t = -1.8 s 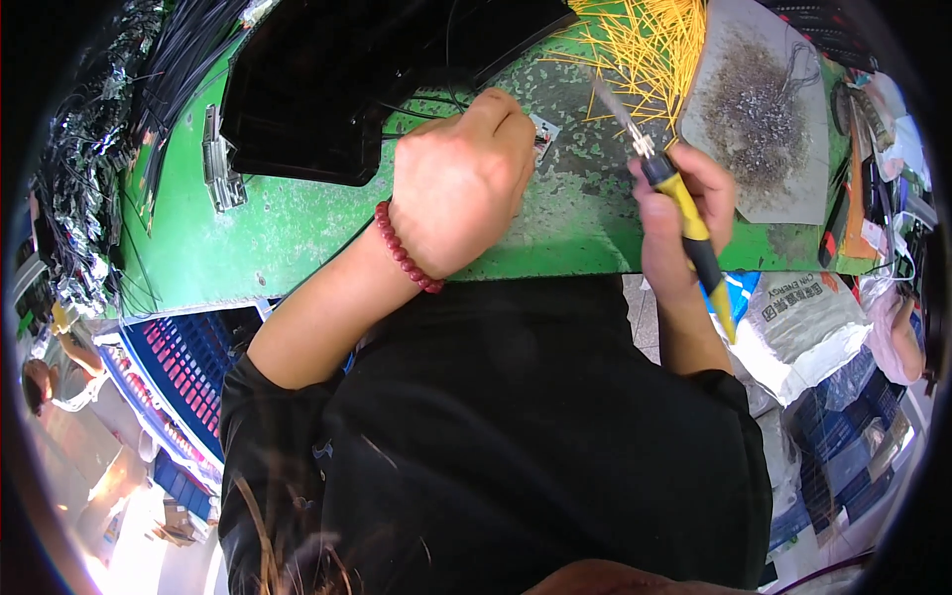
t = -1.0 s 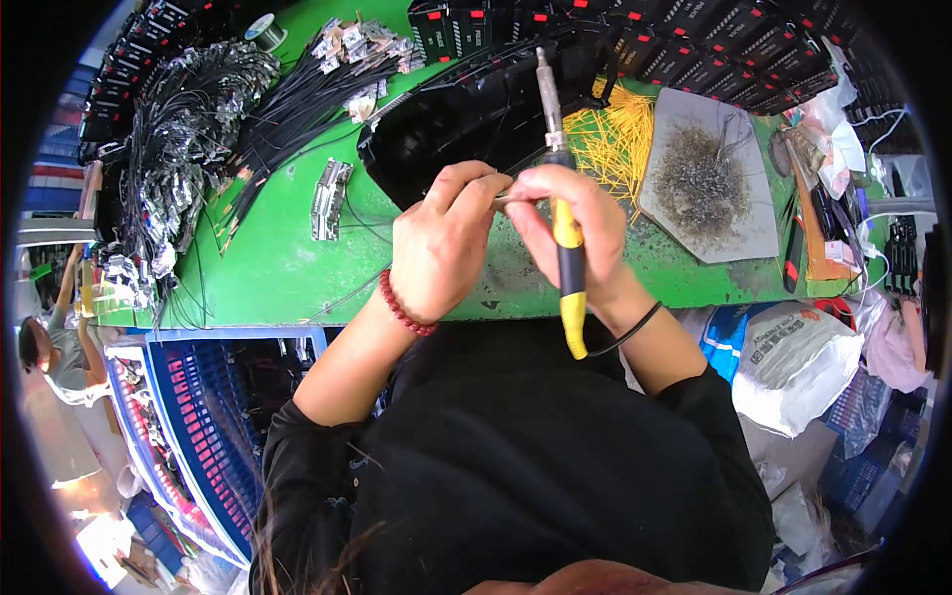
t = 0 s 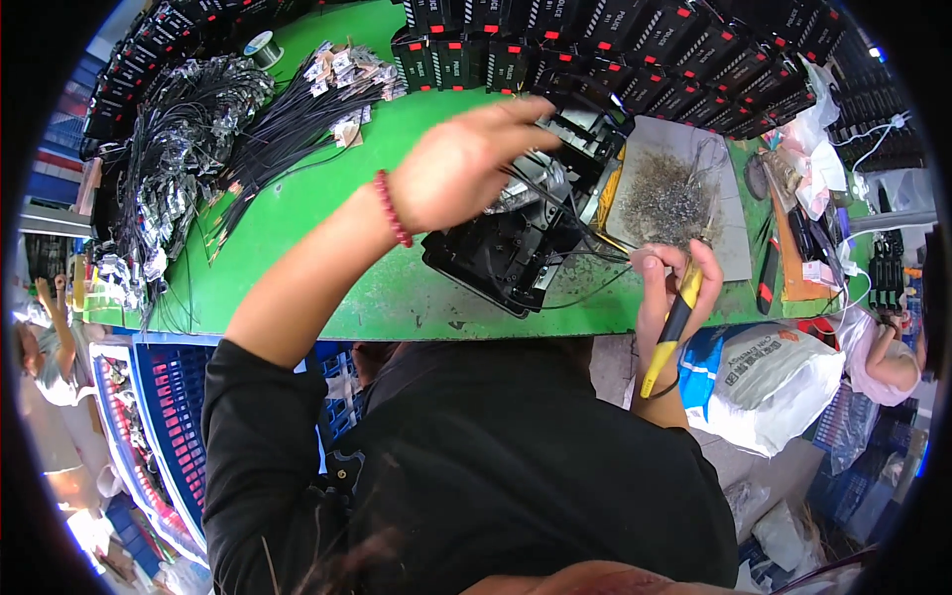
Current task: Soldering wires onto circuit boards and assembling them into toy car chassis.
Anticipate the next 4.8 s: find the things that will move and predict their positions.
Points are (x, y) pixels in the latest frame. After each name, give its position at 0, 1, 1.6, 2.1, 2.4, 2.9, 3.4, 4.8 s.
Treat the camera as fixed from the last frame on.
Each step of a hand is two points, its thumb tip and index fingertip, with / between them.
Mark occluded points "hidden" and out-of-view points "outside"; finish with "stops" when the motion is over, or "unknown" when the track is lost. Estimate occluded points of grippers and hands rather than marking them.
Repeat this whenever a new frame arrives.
yellow and black soldering iron: (683, 305) (485, 316) (500, 263) (493, 275) (486, 280) (508, 267) (545, 260) (593, 239)
black toy car chassis: (533, 205) (438, 193) (220, 414) (339, 462) (350, 446) hidden hidden hidden
chrome toy light bar with wires: (524, 186) (421, 181) (205, 397) (355, 444) (361, 444) hidden hidden hidden
small circuit board with black cable: hidden hidden hidden hidden hidden (339, 137) (387, 122) (474, 251)
left hand: (497, 168)/(553, 138) (355, 201)/(346, 190) (204, 427)/(191, 422) (363, 459)/(354, 471) (373, 478)/(371, 482) (243, 274)/(241, 271) (333, 182)/(330, 180) (416, 232)/(409, 225)
right hand: (646, 262)/(691, 241) (449, 351)/(448, 284) (455, 255)/(449, 219) (453, 264)/(450, 231) (443, 271)/(440, 236) (476, 270)/(474, 243) (511, 262)/(510, 234) (552, 233)/(556, 205)

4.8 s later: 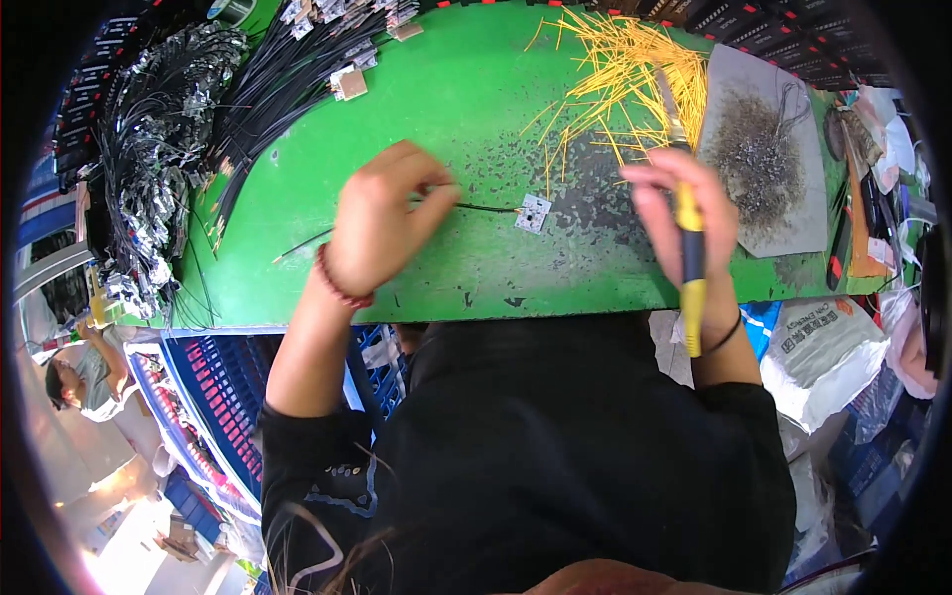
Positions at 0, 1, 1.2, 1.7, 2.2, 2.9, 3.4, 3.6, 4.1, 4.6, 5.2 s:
yellow and black soldering iron: (687, 208) (831, 266) (825, 259) (824, 268) (663, 262) (649, 273) (658, 269) (687, 263) (710, 258) stops
short yellow wire: hidden hidden hidden (540, 124) (511, 224) (512, 226) (511, 224) (510, 226) (506, 230) stops
short yellow wire: hidden (542, 172) (542, 172) (542, 172) (542, 172) (542, 172) (542, 172) (542, 172) (543, 184) (544, 197) (516, 162)
left hand: (454, 191)/(444, 183) (533, 132)/(535, 123) (528, 123)/(529, 106) (518, 126)/(512, 121) (490, 226)/(488, 220) (495, 229)/(490, 227) (493, 227)/(489, 226) (509, 212)/(500, 204) (544, 171)/(533, 167) (536, 172)/(544, 162) (501, 177)/(497, 169)
right hand: (633, 193)/(641, 159) (825, 225)/(823, 211) (818, 219)/(817, 210) (819, 236)/(816, 224) (640, 253)/(638, 230) (614, 261)/(619, 240) (635, 266)/(642, 237) (664, 254)/(670, 231) (692, 245)/(695, 222) (687, 241)/(690, 222) (687, 239)/(689, 217)

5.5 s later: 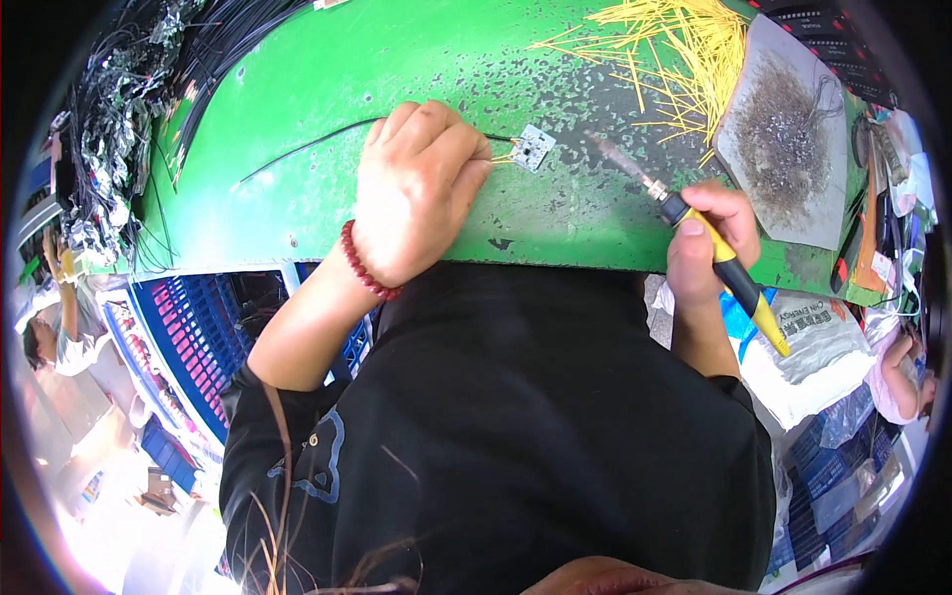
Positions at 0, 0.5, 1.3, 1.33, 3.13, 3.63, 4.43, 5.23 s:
yellow and black soldering iron: (705, 235) (663, 242) (644, 209) (634, 204) (635, 158) (661, 154) hidden (680, 76)
left hand: (478, 165)/(476, 158) (489, 158)/(491, 150) (464, 152)/(464, 134) (454, 147)/(453, 127) (85, 220)/(89, 230) unknown
right hand: (682, 217)/(689, 193) (627, 220)/(633, 200) (590, 186)/(606, 145) (584, 179)/(591, 141) (597, 134)/(595, 111) (629, 132)/(627, 94) unknown

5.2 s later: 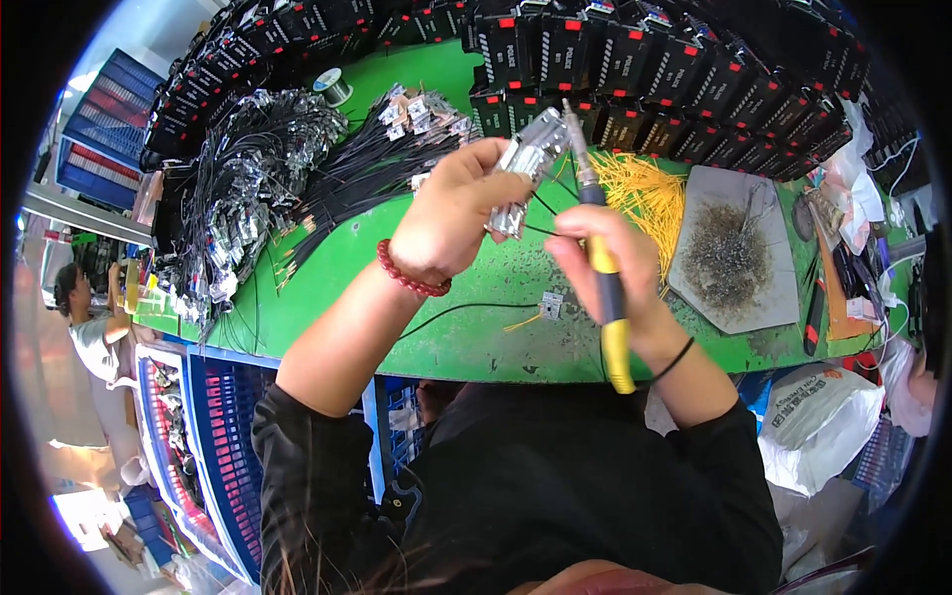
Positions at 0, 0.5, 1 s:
yellow and black soldering iron: (601, 245) (590, 271) (601, 289)
chrome toy light bar with wires: (525, 167) (367, 252) (364, 274)
left hand: (525, 175)/(531, 162) (370, 262)/(360, 252) (451, 242)/(456, 231)
right hand: (557, 242)/(566, 217) (573, 272)/(566, 252) (571, 281)/(566, 267)

